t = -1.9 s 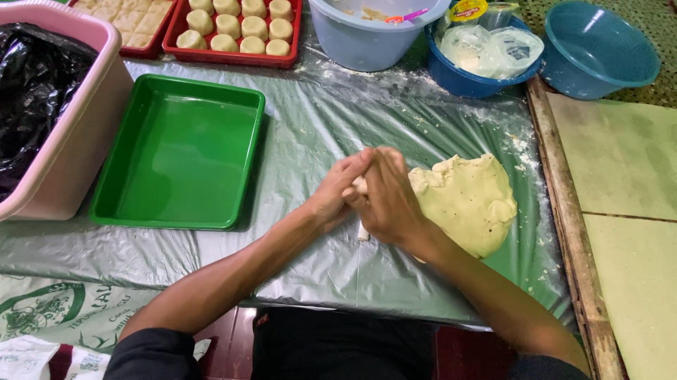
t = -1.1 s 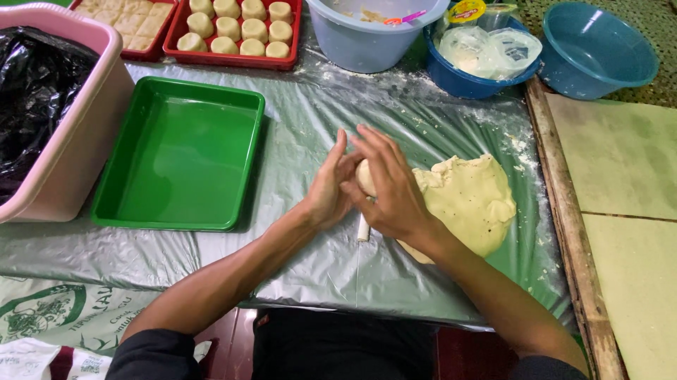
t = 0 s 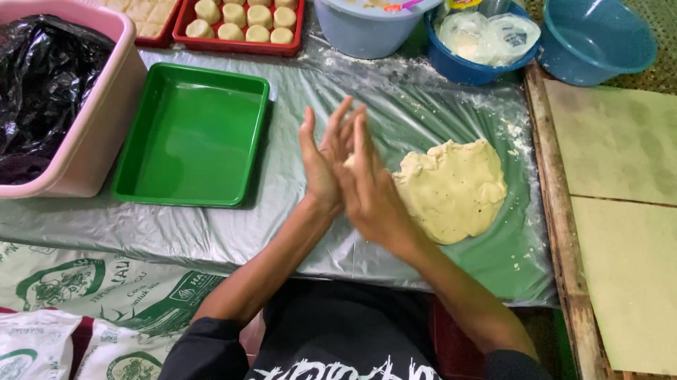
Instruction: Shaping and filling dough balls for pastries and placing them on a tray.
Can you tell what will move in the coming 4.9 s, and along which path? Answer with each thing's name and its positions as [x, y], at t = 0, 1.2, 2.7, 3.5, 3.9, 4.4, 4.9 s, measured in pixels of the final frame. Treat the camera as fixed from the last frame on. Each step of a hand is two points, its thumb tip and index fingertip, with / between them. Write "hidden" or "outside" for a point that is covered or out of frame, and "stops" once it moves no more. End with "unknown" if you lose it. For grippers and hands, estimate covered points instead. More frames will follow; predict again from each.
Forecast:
round shaped dough ball: [350, 163] [360, 162] [386, 167] [360, 163] [359, 163] [359, 153] [369, 128]
left hand: [301, 114]/[350, 94] [330, 111]/[355, 81] [369, 168]/[379, 118] [328, 123]/[356, 96] [327, 109]/[348, 78] [337, 108]/[343, 73] [337, 87]/[357, 96]
right hand: [337, 161]/[358, 110] [378, 169]/[358, 106] [422, 126]/[411, 55] [364, 176]/[356, 107] [370, 156]/[366, 112] [373, 158]/[364, 110] [355, 145]/[369, 101]

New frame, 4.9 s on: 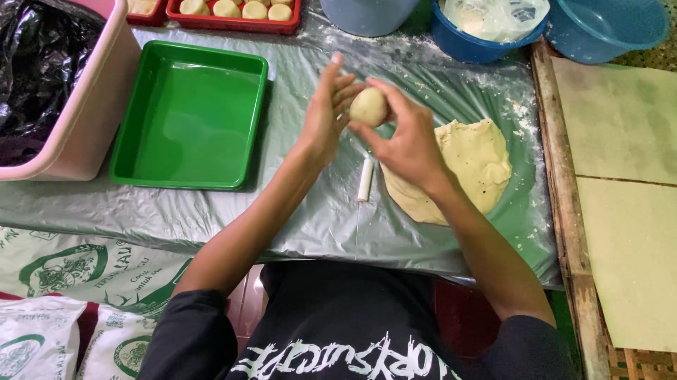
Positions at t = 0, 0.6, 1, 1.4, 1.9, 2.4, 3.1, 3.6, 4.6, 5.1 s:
round shaped dough ball: [368, 108] [374, 125] [369, 139] [371, 136] [376, 139] stops
left hand: [335, 64]/[355, 75] [374, 122]/[364, 97] [374, 136]/[360, 89] [377, 142]/[362, 91] [378, 137]/[365, 98] [384, 146]/[370, 102] [382, 136]/[364, 94] [384, 144]/[368, 96] [381, 134]/[365, 96] [384, 143]/[368, 100]
right hand: [354, 126]/[368, 79] [351, 134]/[351, 108] [353, 148]/[346, 118] [351, 150]/[351, 118] [356, 142]/[359, 130] [360, 146]/[365, 132] [360, 145]/[362, 125] [355, 154]/[356, 125] stops

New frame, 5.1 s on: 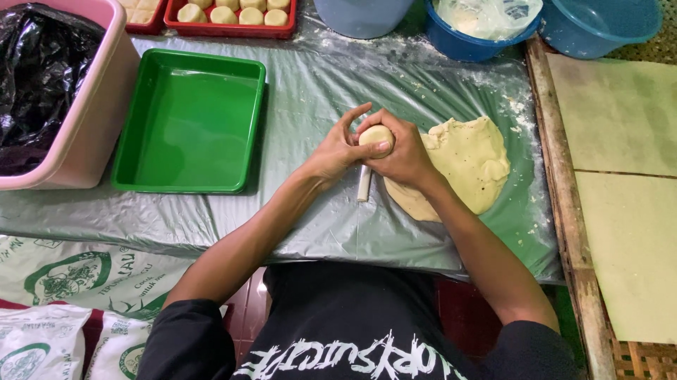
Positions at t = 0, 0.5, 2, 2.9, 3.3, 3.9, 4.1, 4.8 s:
round shaped dough ball: [377, 140] [375, 145] [367, 120] [375, 145] [375, 145] [379, 142] [378, 137] [379, 129]
left hand: [382, 148]/[366, 106] [381, 142]/[366, 106] [366, 116]/[371, 120] [386, 149]/[378, 148] [384, 149]/[381, 146] [390, 151]/[386, 142] [385, 140]/[385, 136] [391, 143]/[374, 113]
right hand: [353, 157]/[357, 134] [355, 156]/[358, 139] [362, 135]/[370, 96] [351, 152]/[358, 139] [350, 156]/[359, 139] [361, 149]/[363, 135] [358, 153]/[363, 114] [360, 137]/[375, 100]

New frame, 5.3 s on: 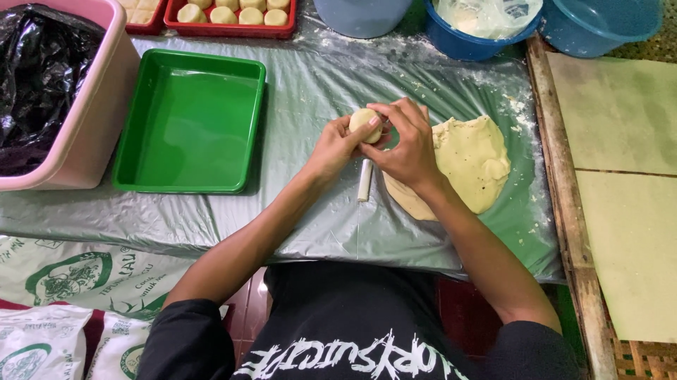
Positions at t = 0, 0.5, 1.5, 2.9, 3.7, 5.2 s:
round shaped dough ball: [366, 125] [377, 135] [378, 141] [373, 133] [320, 135] [172, 72]
left hand: [376, 119]/[374, 121] [384, 134]/[379, 133] [383, 143]/[374, 111] [378, 133]/[366, 108] [320, 141]/[311, 118] [233, 169]/[226, 148]
right hand: [352, 139]/[368, 105] [362, 140]/[370, 121] [356, 156]/[361, 133] [357, 142]/[367, 120] [318, 160]/[319, 103] [160, 81]/[151, 58]

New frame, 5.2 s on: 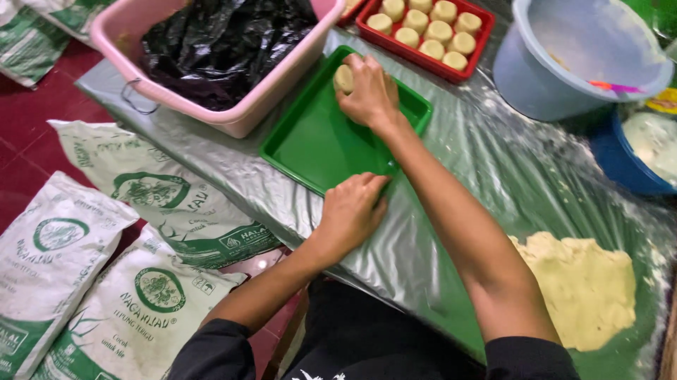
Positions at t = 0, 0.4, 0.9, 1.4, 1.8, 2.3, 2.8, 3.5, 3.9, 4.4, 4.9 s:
small irregular lump of dough: hidden hidden hidden hidden hidden hidden hidden [658, 261] outside [675, 245] [596, 219]
left hand: [381, 199]/[384, 177] [383, 194]/[383, 169] [419, 200]/[420, 172] [553, 284]/[564, 251] [591, 279]/[593, 231] [594, 275]/[601, 223] [587, 274]/[596, 220] [593, 279]/[596, 234] [589, 276]/[600, 234] [611, 243]/[596, 215] [633, 235]/[625, 220]
right hand: [344, 87]/[348, 66] [342, 85]/[349, 58] [498, 176]/[500, 158] [608, 246]/[609, 231] [621, 248]/[618, 245] [606, 228]/[620, 261] [606, 227]/[615, 269] outside/[652, 253] outside outside [602, 237]/[609, 227]

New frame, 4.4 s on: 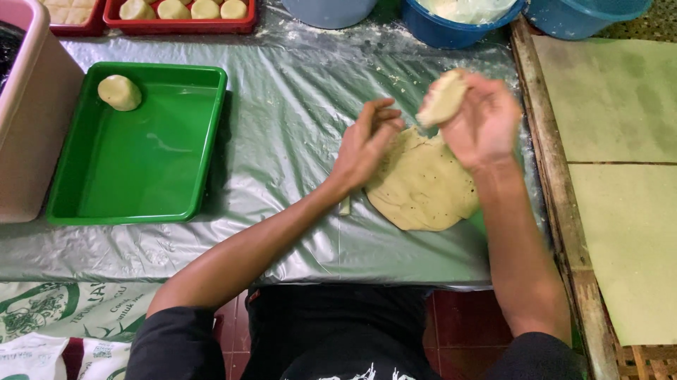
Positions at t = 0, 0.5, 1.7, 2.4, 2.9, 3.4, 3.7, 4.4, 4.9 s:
small irregular lump of dough: [443, 98] [373, 110] [365, 124] [363, 124] [364, 125] [368, 132] [366, 129] [357, 116] [350, 112]
left hand: [399, 125]/[392, 102] [404, 109]/[402, 97] [389, 140]/[382, 136] [382, 133]/[382, 132] [388, 137]/[387, 134] [396, 151]/[391, 133] [387, 142]/[388, 137] [384, 126]/[384, 120] [380, 109]/[374, 107]
right hand: [472, 76]/[456, 70] [381, 125]/[381, 113] [404, 156]/[395, 142] [401, 156]/[396, 144] [402, 156]/[396, 142] [404, 155]/[397, 142] [402, 154]/[397, 142] [396, 158]/[393, 140] [393, 153]/[395, 141]

